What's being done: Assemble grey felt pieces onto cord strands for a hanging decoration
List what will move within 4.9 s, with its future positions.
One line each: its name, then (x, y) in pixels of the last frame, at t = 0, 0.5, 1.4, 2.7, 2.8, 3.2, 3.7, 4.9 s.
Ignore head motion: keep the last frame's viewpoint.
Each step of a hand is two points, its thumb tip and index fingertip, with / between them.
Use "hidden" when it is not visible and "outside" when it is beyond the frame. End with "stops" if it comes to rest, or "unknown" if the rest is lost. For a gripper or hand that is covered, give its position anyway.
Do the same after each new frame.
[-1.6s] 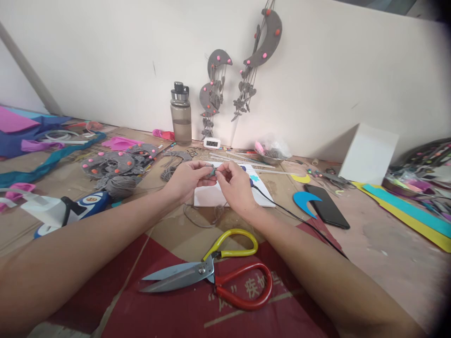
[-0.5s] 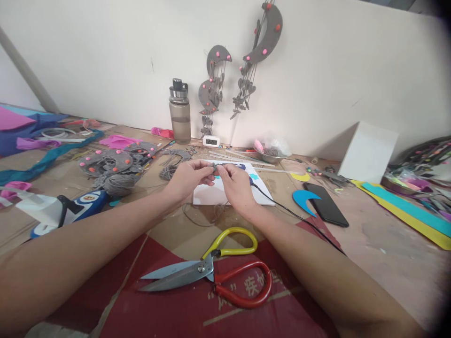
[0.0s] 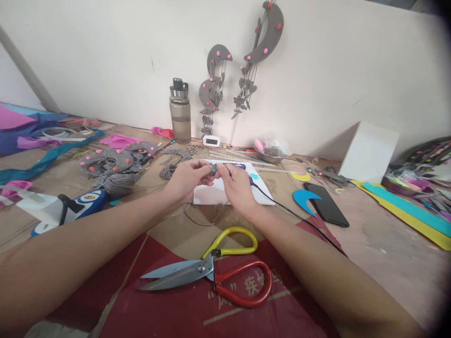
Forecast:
grey cord with small teal felt piece: (214, 169) (215, 167) (217, 167) (188, 153) (188, 153) (193, 149) (187, 157) (190, 160)
left hand: (217, 167)/(214, 171) (213, 165)/(212, 168) (218, 167)/(216, 169) (189, 154)/(186, 158) (189, 154)/(185, 159) (188, 154)/(185, 160) (189, 154)/(185, 159) (191, 157)/(188, 160)
right hand: (219, 165)/(216, 178) (219, 170)/(216, 169) (221, 168)/(220, 175) (217, 162)/(217, 170) (223, 156)/(221, 165) (233, 156)/(228, 166) (196, 212)/(199, 218) (192, 215)/(195, 214)

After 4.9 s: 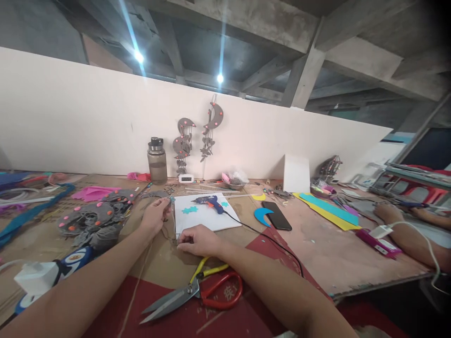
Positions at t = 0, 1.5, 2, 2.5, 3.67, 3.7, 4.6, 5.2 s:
grey cord with small teal felt piece: (172, 203) (179, 190) (183, 202) (186, 209) (180, 200) stops
blue hot glue gun: (211, 201) (211, 201) (211, 201) (216, 195) (202, 200) (201, 200) (199, 203) (199, 202)
left hand: (172, 200)/(169, 202) (179, 188)/(175, 191) (184, 200)/(181, 204) (188, 206)/(185, 209) (181, 199)/(179, 202) stops
right hand: (178, 250)/(179, 248) (203, 210)/(199, 216) (215, 209)/(221, 207) (222, 205)/(224, 202) (203, 213)/(201, 210) stops

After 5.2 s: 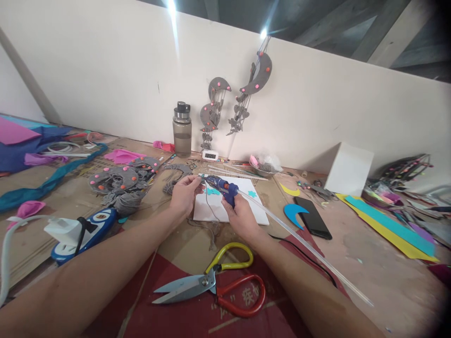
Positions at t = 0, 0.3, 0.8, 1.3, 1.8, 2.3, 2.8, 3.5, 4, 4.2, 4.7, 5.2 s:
grey cord with small teal felt piece: (202, 178) (202, 179) (203, 179) (201, 179) (210, 181) (213, 187) (205, 177) (210, 182) (210, 182) (211, 183) (213, 184) (216, 185)
blue hot glue gun: (225, 187) (225, 187) (225, 187) (241, 180) (237, 187) (235, 193) stops
left hand: (204, 178)/(200, 180) (204, 178)/(200, 180) (204, 178)/(200, 181) (202, 177)/(198, 179) (210, 179)/(206, 183) (212, 187)/(212, 187) (204, 176)/(204, 178) (210, 180)/(208, 184) (209, 182)/(207, 186) (208, 183)/(207, 187) (213, 183)/(211, 189) (217, 184)/(216, 187)
right hand: (224, 200)/(223, 198) (224, 201)/(224, 198) (224, 201)/(224, 199) (237, 189)/(237, 189) (235, 193)/(241, 196) (226, 190)/(229, 186) (210, 186)/(213, 183) (218, 180)/(217, 185) (216, 181)/(218, 187) (215, 182)/(219, 188) (216, 184)/(215, 187) (220, 184)/(219, 188)

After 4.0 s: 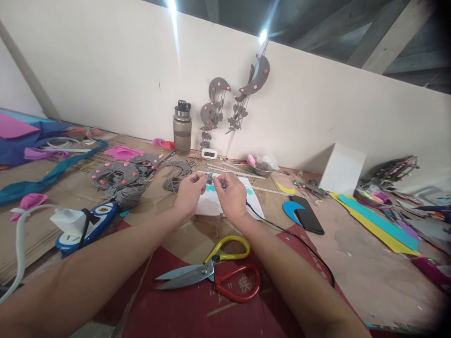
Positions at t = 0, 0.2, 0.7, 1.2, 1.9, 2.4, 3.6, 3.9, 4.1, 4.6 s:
grey cord with small teal felt piece: (209, 177) (210, 179) (212, 180) (215, 181) (215, 181) (213, 184) (213, 189) stops
left hand: (208, 178)/(206, 182) (208, 179)/(207, 183) (212, 179)/(211, 184) (217, 180)/(215, 182) (216, 180)/(215, 182) (215, 183)/(214, 185) (213, 188)/(212, 190) stops
right hand: (215, 177)/(217, 183) (215, 178)/(218, 184) (215, 180)/(214, 183) (219, 180)/(218, 184) (218, 180)/(218, 184) (217, 183)/(216, 186) (216, 191)/(213, 192) stops

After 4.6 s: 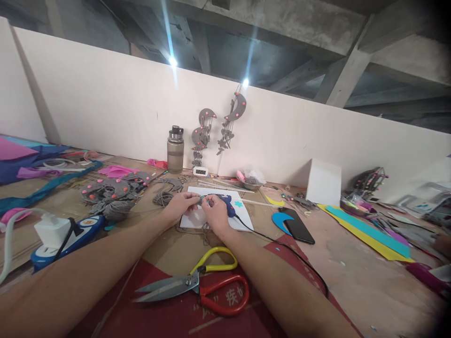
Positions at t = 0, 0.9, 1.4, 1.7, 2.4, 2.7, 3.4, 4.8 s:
left hand: (202, 199)/(200, 202) (199, 191)/(199, 199) (198, 189)/(200, 199) (198, 190)/(199, 200) (198, 190)/(199, 200) (198, 190)/(199, 200) (201, 200)/(201, 200) (202, 200)/(200, 204)

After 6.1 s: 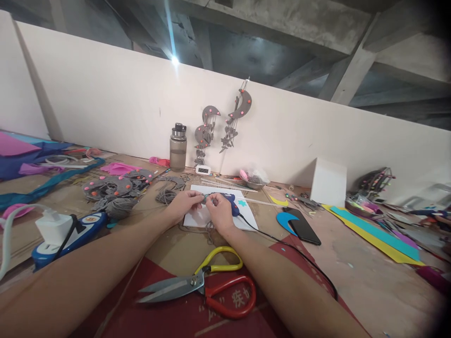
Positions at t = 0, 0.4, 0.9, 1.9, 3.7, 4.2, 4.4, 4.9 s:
grey cord with small teal felt piece: (205, 199) (205, 198) (203, 198) (205, 199) (200, 197) (194, 191) stops
blue hot glue gun: (230, 200) (230, 200) (230, 200) (230, 200) (231, 190) (219, 182) (217, 183) (213, 186)
left hand: (206, 198)/(203, 202) (206, 196)/(204, 198) (205, 196)/(202, 199) (205, 197)/(204, 199) (200, 193)/(198, 196) (194, 187)/(191, 190) stops
right hand: (208, 199)/(207, 202) (209, 197)/(207, 201) (207, 197)/(205, 200) (209, 199)/(208, 202) (231, 201)/(232, 196) (217, 194)/(219, 186) (215, 194)/(217, 187) (213, 197)/(215, 187)

